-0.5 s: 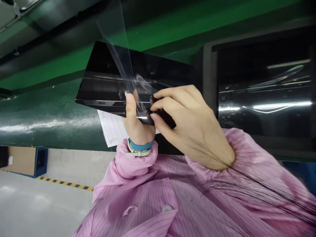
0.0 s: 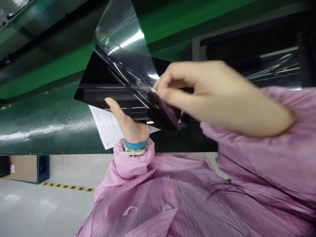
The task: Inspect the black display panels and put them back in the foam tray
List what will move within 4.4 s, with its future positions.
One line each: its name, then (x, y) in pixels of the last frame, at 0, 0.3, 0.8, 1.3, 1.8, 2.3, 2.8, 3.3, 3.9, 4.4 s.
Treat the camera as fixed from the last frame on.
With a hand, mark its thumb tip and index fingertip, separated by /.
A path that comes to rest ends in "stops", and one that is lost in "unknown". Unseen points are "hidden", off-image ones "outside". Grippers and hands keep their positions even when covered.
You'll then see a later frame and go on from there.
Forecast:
black display panel with clear film: (132, 89) (136, 90) (205, 85) outside outside (295, 67) (272, 66) (257, 71) stops
left hand: (104, 98)/(122, 73) (96, 101)/(115, 64) unknown
right hand: (159, 95)/(160, 100) (180, 57)/(178, 64) (182, 117)/(165, 116) outside outside outside/(313, 90) (285, 94)/(275, 87) (292, 74)/outside (272, 69)/(298, 63) unknown

